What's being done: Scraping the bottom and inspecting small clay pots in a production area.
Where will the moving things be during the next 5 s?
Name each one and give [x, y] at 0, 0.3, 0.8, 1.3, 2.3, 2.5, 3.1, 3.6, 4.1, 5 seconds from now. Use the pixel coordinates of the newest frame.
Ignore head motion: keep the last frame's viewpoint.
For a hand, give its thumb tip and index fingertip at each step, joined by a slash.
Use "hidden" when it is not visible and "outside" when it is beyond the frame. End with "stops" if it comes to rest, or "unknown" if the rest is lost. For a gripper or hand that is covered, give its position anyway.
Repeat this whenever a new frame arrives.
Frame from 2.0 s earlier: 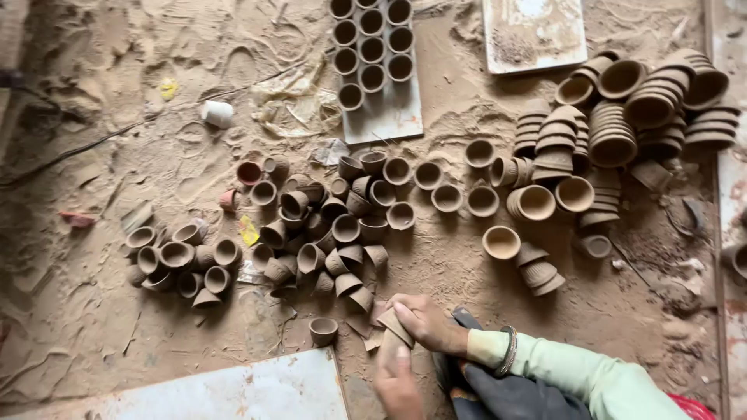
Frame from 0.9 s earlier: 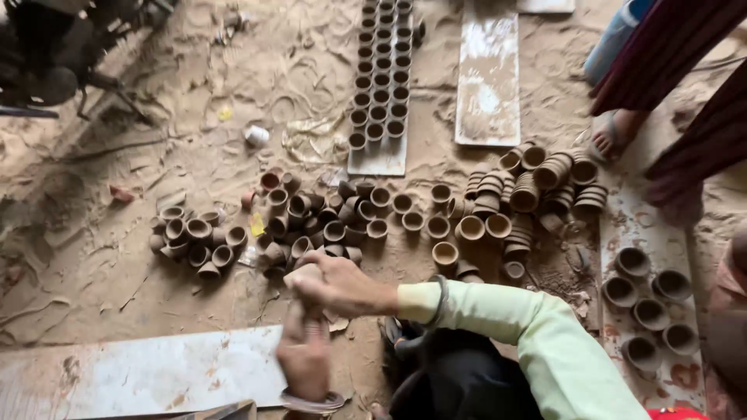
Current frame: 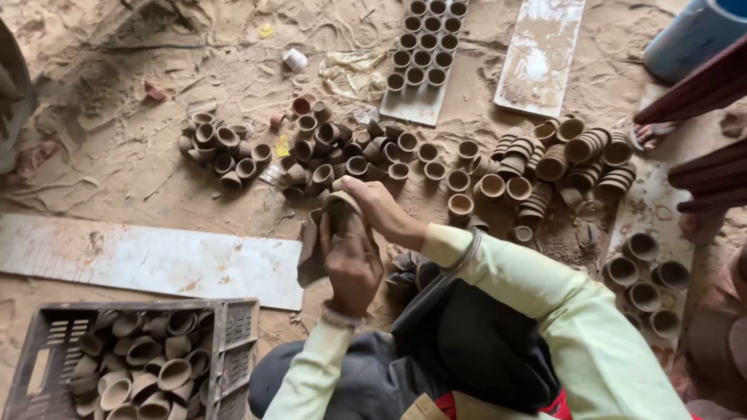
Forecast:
small clay pot: [344, 205] [334, 242] [319, 263] [339, 260] [366, 273] [349, 274] [406, 224] [424, 209] [423, 218] [410, 202]
piece of sandpaper: [315, 247] [334, 264] [315, 289] [333, 313] [328, 314] [348, 326] [298, 271] [329, 227] [358, 206] [364, 205]
left hand: [367, 244]/[351, 213] [338, 259]/[338, 241] [335, 279]/[329, 263] [357, 278]/[344, 269] [355, 302]/[351, 287] [373, 296]/[359, 285] [278, 270]/[275, 253] [313, 220]/[320, 202] [408, 216]/[396, 183] [408, 204]/[400, 172]
right hand: [347, 178]/[332, 191] [324, 228]/[325, 230] [307, 261]/[315, 255] [321, 254]/[309, 252] [351, 263]/[355, 277] [330, 261]/[341, 271] [388, 199]/[382, 234] [417, 185]/[398, 211] [413, 193]/[398, 208] [403, 190]/[399, 213]

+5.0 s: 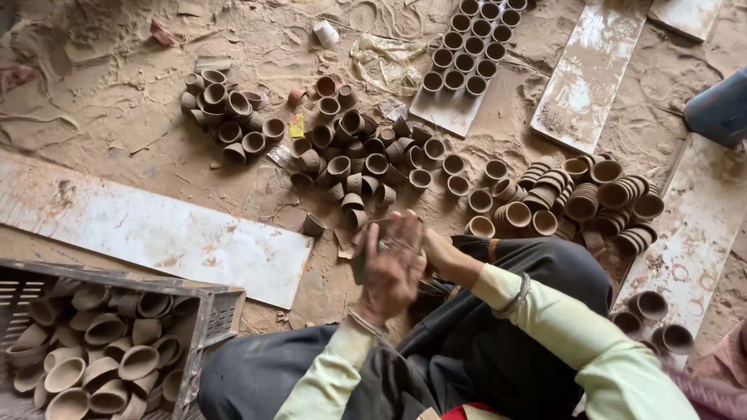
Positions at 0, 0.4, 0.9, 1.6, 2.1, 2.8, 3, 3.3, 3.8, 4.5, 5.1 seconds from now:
small clay pot: [414, 239] [404, 257] [403, 205] [424, 180] [387, 224] [405, 196] [385, 232] [392, 211] [388, 227] [388, 225] [405, 228]
piece of sandpaper: [371, 247] [368, 235] [346, 234] [332, 223] [374, 228] [345, 219] [372, 224] [382, 244] [363, 222] [369, 227] [370, 240]
left hand: [419, 256]/[418, 220] [383, 239]/[381, 208] [327, 226]/[336, 208] [332, 222]/[352, 228] [361, 222]/[379, 202] [344, 215]/[356, 216] [351, 221]/[375, 205] [354, 223]/[377, 207] [338, 216]/[359, 203] [357, 219]/[372, 210] [355, 235]/[370, 223]
right hand: [410, 227]/[400, 248] [406, 238]/[400, 238] [400, 214]/[405, 191] [408, 199]/[413, 185] [383, 223]/[381, 227] [400, 217]/[399, 202] [381, 234]/[375, 229] [379, 232]/[386, 211] [383, 251]/[389, 240] [390, 248]/[383, 222] [413, 248]/[401, 221]

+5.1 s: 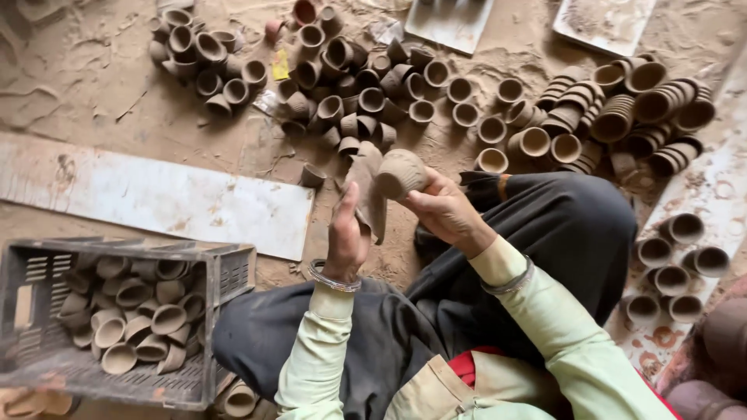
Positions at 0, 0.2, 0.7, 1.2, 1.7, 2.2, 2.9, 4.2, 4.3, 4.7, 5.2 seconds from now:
small clay pot: [400, 174] [400, 175] [401, 177] [403, 175] [412, 171] [405, 181] [408, 183] [399, 193] [399, 193] [394, 209] [410, 200]
piece of sandpaper: [366, 190] [367, 191] [364, 175] [374, 171] [387, 181] [355, 195] [364, 195] [374, 190] [370, 191] [383, 181] [378, 196]
left hand: [349, 188]/[365, 172] [355, 185]/[371, 166] [363, 183]/[370, 161] [396, 186]/[380, 149] [410, 200]/[398, 168] [328, 185]/[350, 169] [416, 207]/[408, 173] [358, 180]/[377, 158] [359, 183]/[375, 160] [384, 186]/[387, 158] [411, 204]/[407, 173]
right hand: [411, 195]/[396, 166] [412, 195]/[398, 164] [415, 192]/[399, 165] [405, 197]/[400, 180] [410, 191]/[408, 177] [417, 199]/[398, 173] [407, 206]/[401, 191] [408, 215]/[400, 199] [410, 215]/[401, 200] [402, 227]/[397, 220] [410, 218]/[402, 211]

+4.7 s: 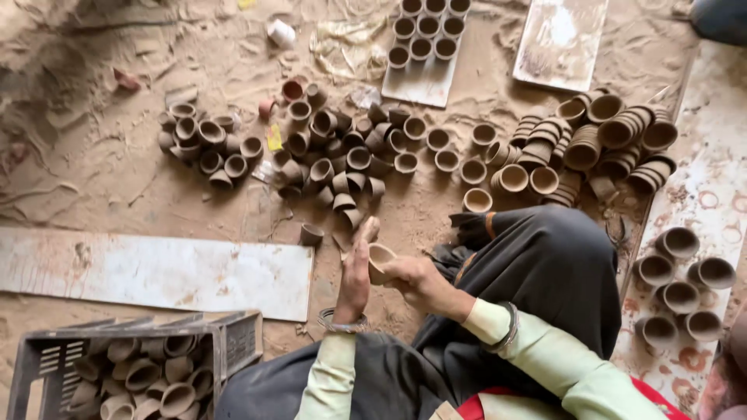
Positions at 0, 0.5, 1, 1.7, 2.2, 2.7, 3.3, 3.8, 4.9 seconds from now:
small clay pot: [381, 264] [395, 253] [390, 257] [383, 277] [379, 271] [386, 271] [383, 267] [391, 261] [402, 253]
piece of sandpaper: [365, 239] [362, 255] [372, 247] [386, 286] [379, 283] [370, 257] [378, 282] [363, 245] [361, 259]
left hand: [367, 244]/[367, 217] [394, 258]/[387, 229] [387, 258]/[378, 229] [356, 256]/[381, 255] [350, 255]/[377, 248] [360, 254]/[377, 247] [364, 258]/[375, 242] [377, 260]/[373, 234] [407, 268]/[395, 239]
right hand: [391, 280]/[384, 275] [397, 269]/[389, 265] [384, 278]/[381, 270] [390, 294]/[386, 286] [387, 295]/[373, 280] [391, 291]/[386, 281] [390, 290]/[382, 277] [398, 279]/[392, 272] [403, 267]/[395, 252]

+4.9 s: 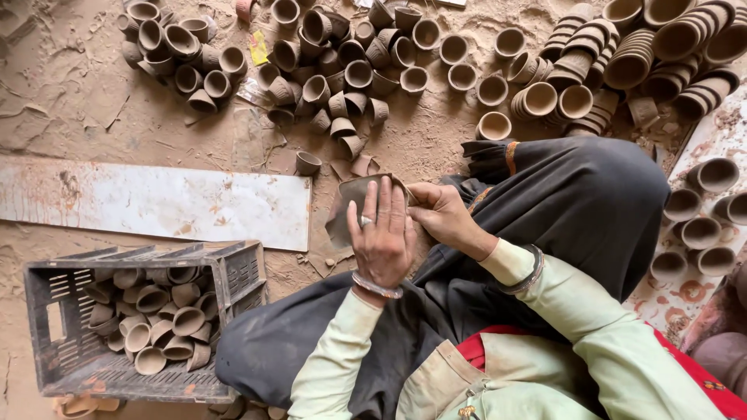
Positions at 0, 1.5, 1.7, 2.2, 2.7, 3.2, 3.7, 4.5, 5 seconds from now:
small clay pot: [403, 196] [398, 187] [405, 180] [403, 180] [405, 173] [393, 186] [418, 166] [376, 203] [383, 203]
piece of sandpaper: [356, 207] [369, 189] [361, 191] [368, 177] [367, 192] [358, 189] [351, 192] [371, 183] [379, 179]
left hand: [408, 216]/[394, 184] [383, 211]/[370, 175] [400, 210]/[386, 178] [392, 192]/[382, 163] [411, 211]/[400, 182] [336, 196]/[355, 192] [327, 199]/[346, 205] [340, 194]/[362, 185] [347, 192]/[376, 177]
right hand: [404, 211]/[396, 195] [404, 210]/[394, 188] [406, 202]/[399, 188] [403, 202]/[398, 186] [414, 192]/[401, 175] [413, 201]/[395, 178] [442, 156]/[415, 148] [397, 220]/[398, 188] [393, 232]/[401, 168]

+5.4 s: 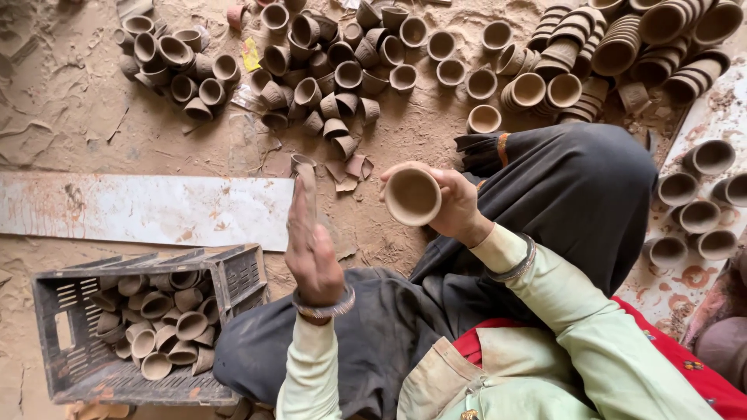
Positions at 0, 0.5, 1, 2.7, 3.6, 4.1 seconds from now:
small clay pot: [412, 195] [401, 218] [373, 204] [329, 198] [346, 204] [374, 221]
piece of sandpaper: [303, 201] [368, 256] [369, 243] hidden [295, 209] [249, 292]
left hand: [314, 228]/[302, 184] [407, 255]/[403, 229] [376, 228]/[383, 209] unknown
right hand: [436, 169]/[387, 179] [403, 199]/[388, 202] [377, 200]/[367, 190] [326, 176]/[325, 177] [349, 185]/[345, 196] [362, 187]/[344, 227]

